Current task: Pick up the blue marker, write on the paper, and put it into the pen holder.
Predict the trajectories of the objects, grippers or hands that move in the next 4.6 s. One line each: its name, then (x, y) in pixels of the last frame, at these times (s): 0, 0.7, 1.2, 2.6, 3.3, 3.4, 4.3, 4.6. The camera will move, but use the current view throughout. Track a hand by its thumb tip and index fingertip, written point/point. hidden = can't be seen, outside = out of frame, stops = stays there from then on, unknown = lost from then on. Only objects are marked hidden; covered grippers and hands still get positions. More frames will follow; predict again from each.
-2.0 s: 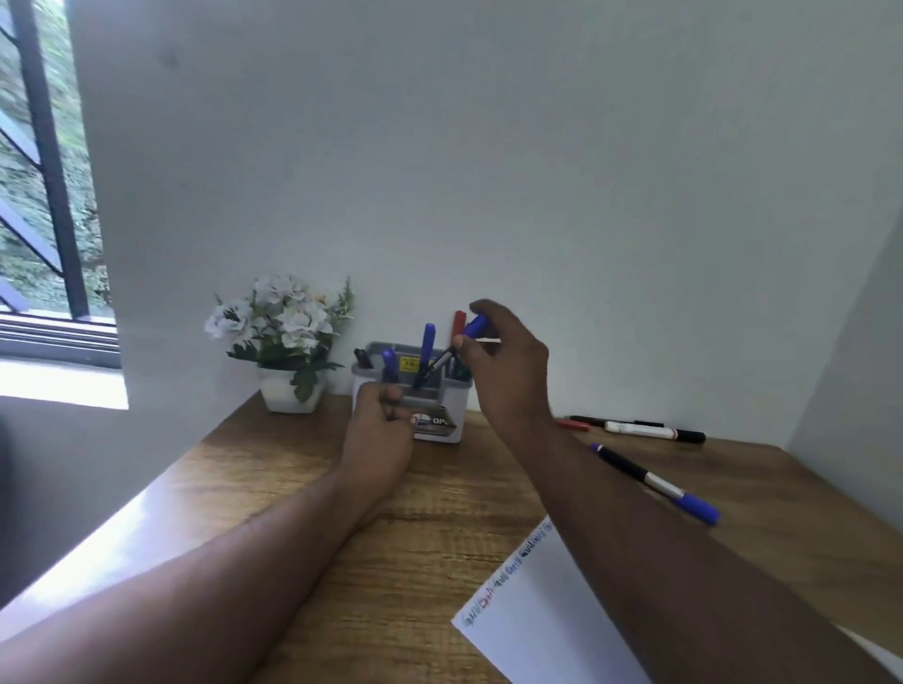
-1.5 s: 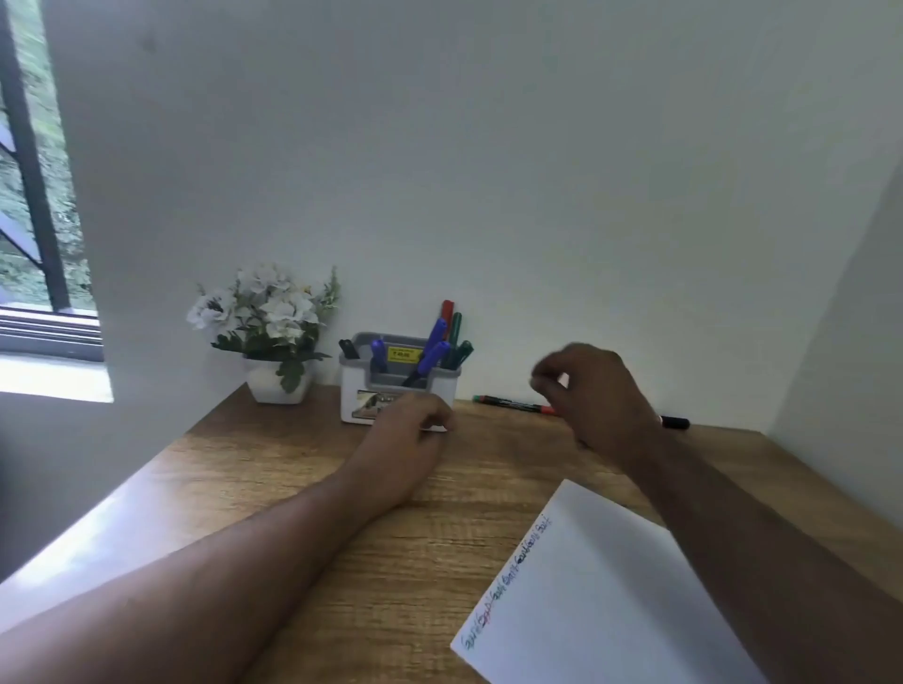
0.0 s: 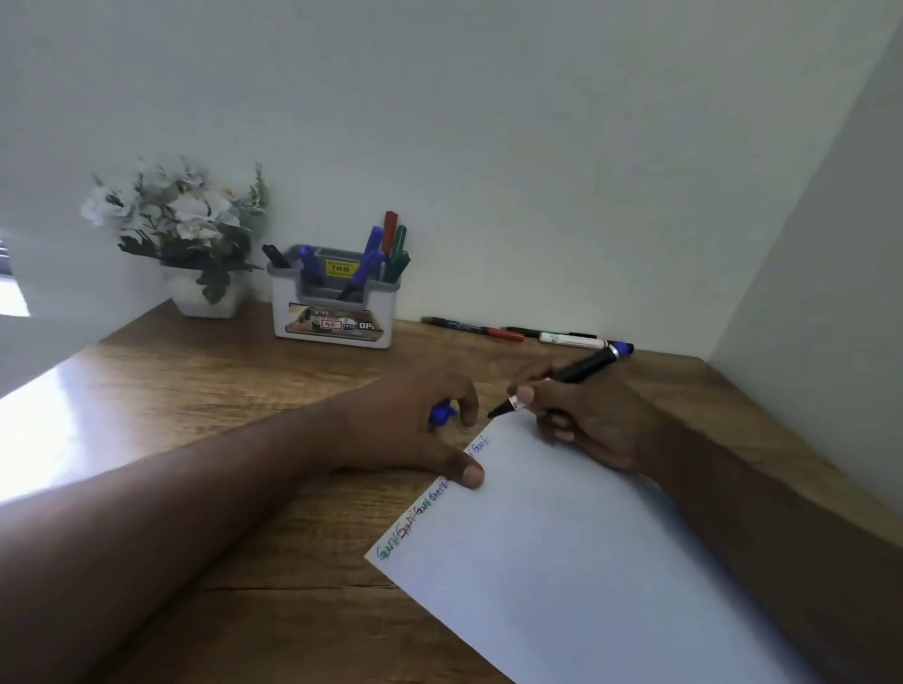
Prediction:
thick blue marker with black and white barrel: (562, 378) (549, 373) (543, 378) (552, 373) (544, 380) (541, 380) (551, 376) (587, 343)
left hand: (489, 473)/(484, 423) (473, 447)/(481, 424) (472, 447)/(481, 424) (472, 446)/(480, 423) (470, 446)/(480, 425) (470, 445)/(481, 424) (471, 445)/(480, 422) (465, 357)/(474, 390)
right hand: (512, 394)/(516, 396) (504, 386)/(509, 399) (501, 394)/(501, 401) (507, 388)/(513, 398) (501, 392)/(506, 403) (500, 392)/(504, 406) (509, 388)/(507, 389) (531, 350)/(547, 340)

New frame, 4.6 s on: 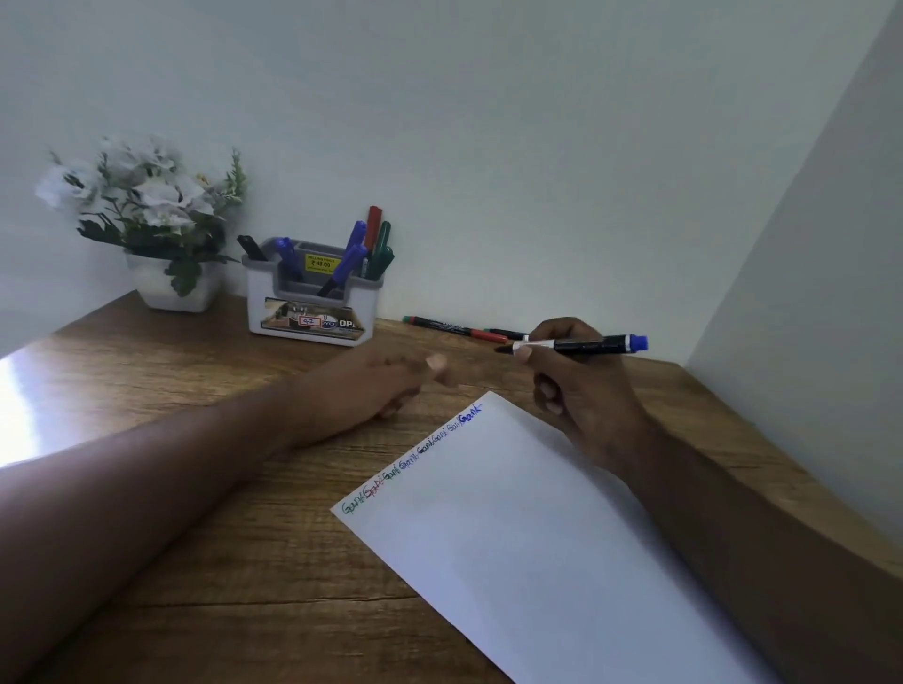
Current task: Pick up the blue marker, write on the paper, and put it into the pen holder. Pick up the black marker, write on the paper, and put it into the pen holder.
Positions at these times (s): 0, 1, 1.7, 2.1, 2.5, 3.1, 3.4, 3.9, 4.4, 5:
thick blue marker with black and white barrel: (571, 346) (484, 367) (463, 378) (403, 296) (319, 207) (297, 222) (295, 245) (317, 279) stops
blue marker cap: (410, 404) (415, 371) (397, 383) (404, 228) (339, 153) (299, 171) (300, 205) (345, 261) stops
black marker cap: (602, 351) (602, 351) (602, 351) (602, 351) (602, 351) (602, 351) (602, 351) (602, 351) (602, 351) (532, 359)
left hand: (449, 357)/(458, 392) (428, 340)/(428, 381) (423, 334)/(434, 371) (279, 276)/(298, 283) (277, 288)/(286, 284) (281, 290)/(292, 287) (280, 289)/(290, 286) (298, 291)/(307, 287) (431, 353)/(447, 330) (467, 346)/(478, 319)
right hand: (516, 351)/(532, 341) (466, 379)/(461, 361) (430, 384)/(425, 358) (415, 376)/(373, 268) (328, 217)/(293, 107) (280, 171)/(289, 156) (277, 206)/(287, 186) (325, 194)/(347, 195) (512, 337)/(500, 316) (523, 312)/(526, 308)

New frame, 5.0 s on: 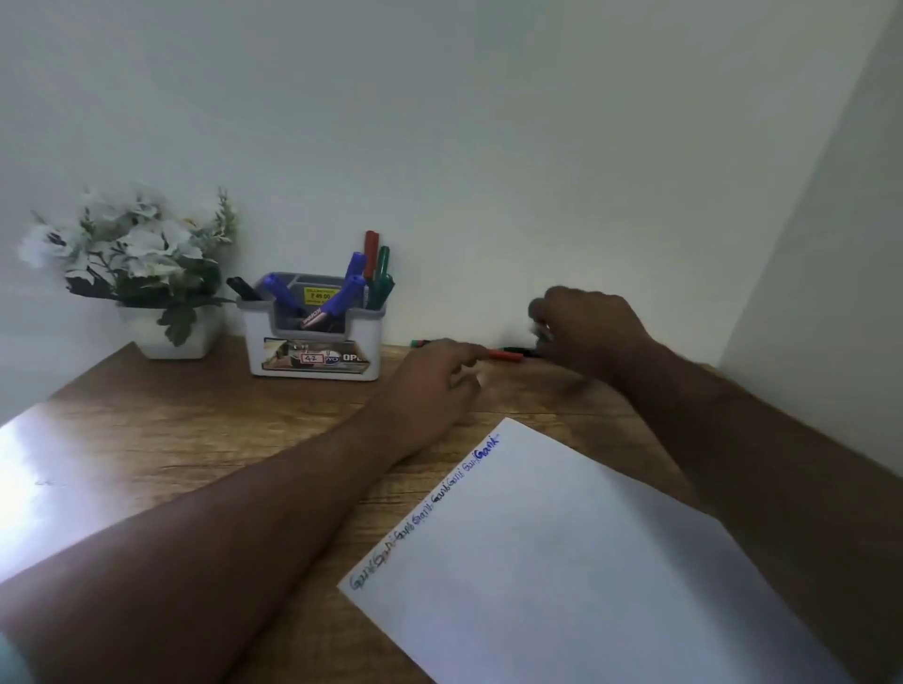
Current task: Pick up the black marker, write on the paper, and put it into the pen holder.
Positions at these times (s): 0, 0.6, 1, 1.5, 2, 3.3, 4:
black marker with white barrel: hidden (525, 382) (509, 359) (561, 343) (555, 379) stops
black marker cap: (553, 377) (443, 405) (446, 381) (428, 408) (441, 434) stops
left hand: (481, 372)/(491, 341) (526, 398)/(504, 396) (494, 373)/(487, 399) (504, 417)/(486, 372) (497, 466)/(496, 451) stops
right hand: (538, 328)/(541, 323) (507, 363)/(473, 395) (491, 342)/(463, 372) (547, 332)/(523, 349) (520, 393)/(525, 407) (524, 392)/(531, 411) (528, 391)/(534, 405)

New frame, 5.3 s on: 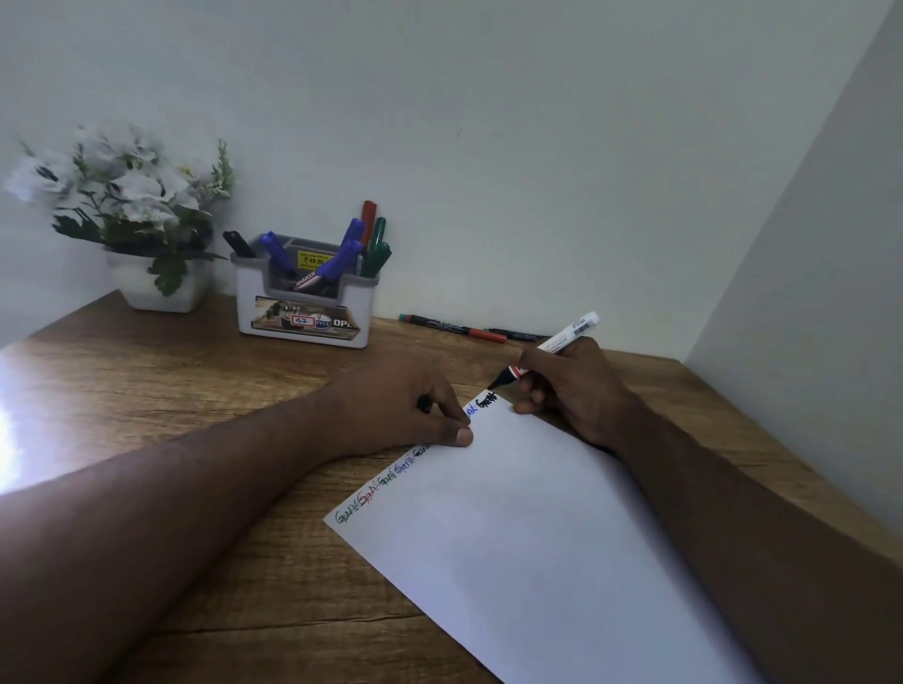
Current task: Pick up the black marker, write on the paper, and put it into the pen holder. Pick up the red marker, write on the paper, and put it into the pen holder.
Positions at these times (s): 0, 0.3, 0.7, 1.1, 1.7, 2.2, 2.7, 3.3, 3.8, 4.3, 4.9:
black marker with white barrel: (543, 350) (540, 352) (549, 315) (503, 329) (486, 349) (474, 330) (344, 194) (325, 266) (311, 224) (265, 232) (265, 232)
black marker cap: (425, 403) (424, 403) (422, 355) (427, 364) (435, 381) (412, 357) (366, 127) (353, 237) (328, 181) (269, 202) (269, 202)
left hand: (475, 431)/(473, 422) (475, 425)/(477, 419) (436, 369)/(443, 312) (445, 382)/(447, 341) (444, 405)/(457, 385) (439, 383)/(459, 342) (282, 308)/(288, 302) (284, 307)/(292, 301) (290, 306)/(298, 303) (307, 305)/(316, 303) (396, 347)/(410, 327)
right hand: (513, 364)/(514, 374) (509, 361)/(513, 376) (528, 307)/(538, 316) (480, 327)/(485, 339) (461, 351)/(469, 361) (430, 354)/(435, 354) (333, 185)/(321, 167) (308, 231)/(326, 221) (300, 155)/(300, 161) (322, 152)/(327, 140) (459, 333)/(448, 329)

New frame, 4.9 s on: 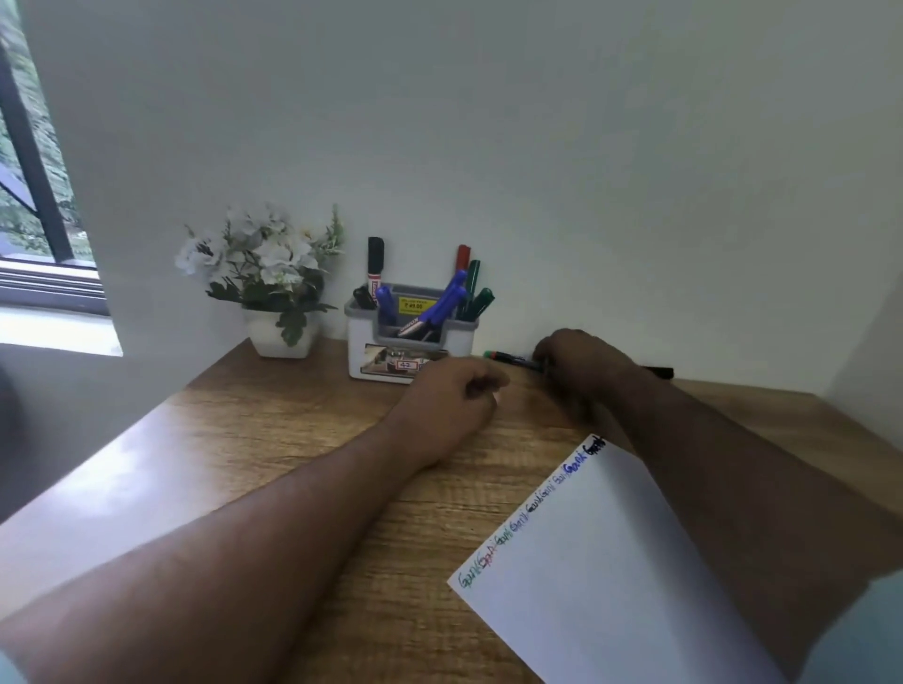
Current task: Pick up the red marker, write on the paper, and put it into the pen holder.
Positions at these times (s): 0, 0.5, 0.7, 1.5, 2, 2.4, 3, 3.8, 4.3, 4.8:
slim red marker with black barrel and green end: (529, 364) (642, 353) (692, 410) (577, 488) (569, 502) (566, 507) (568, 500) (569, 491) (567, 485) (573, 483)
red marker cap: hidden (574, 389) (592, 436) (430, 501) stops
left hand: (498, 391)/(509, 371) (563, 394)/(569, 390) (575, 434)/(585, 438) (468, 548)/(442, 525) (475, 565)/(436, 531) stops
right hand: (554, 370)/(541, 366) (573, 369)/(602, 371) (589, 394)/(608, 433) (497, 530)/(501, 543) (491, 545)/(492, 560) (490, 553)/(490, 567) (492, 546)/(494, 564) (490, 540)/(498, 552) (492, 535)/(502, 544) (493, 532)/(501, 546)

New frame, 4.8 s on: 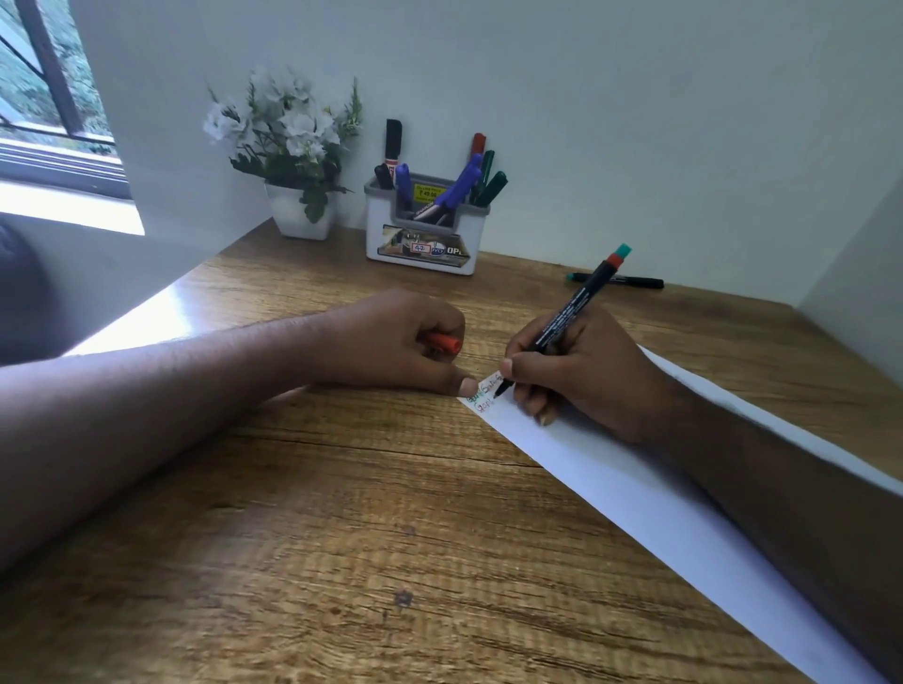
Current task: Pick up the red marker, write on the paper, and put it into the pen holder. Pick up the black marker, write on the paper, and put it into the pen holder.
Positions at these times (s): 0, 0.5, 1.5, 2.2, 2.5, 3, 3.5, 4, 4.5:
slim red marker with black barrel and green end: (564, 319) (562, 322) (570, 314) (563, 319) (551, 325) (561, 327) (569, 64) (479, 185) (479, 185)
red marker cap: (443, 343) (442, 342) hidden (487, 343) (471, 341) (480, 299) (617, 14) (486, 175) (486, 175)
left hand: (476, 388)/(445, 364) (476, 388)/(444, 363) (498, 320)/(501, 330) (494, 250)/(520, 283) (483, 256)/(515, 281) (428, 220)/(454, 241) (467, 262)/(475, 250) (471, 258)/(473, 249) (499, 278)/(502, 266)
right hand: (495, 363)/(502, 373) (494, 363)/(498, 373) (507, 328)/(500, 306) (494, 292)/(478, 371) (490, 288)/(457, 288) (479, 310)/(489, 301) (585, 50)/outside (538, 131)/(529, 117) (575, 280)/(582, 277)

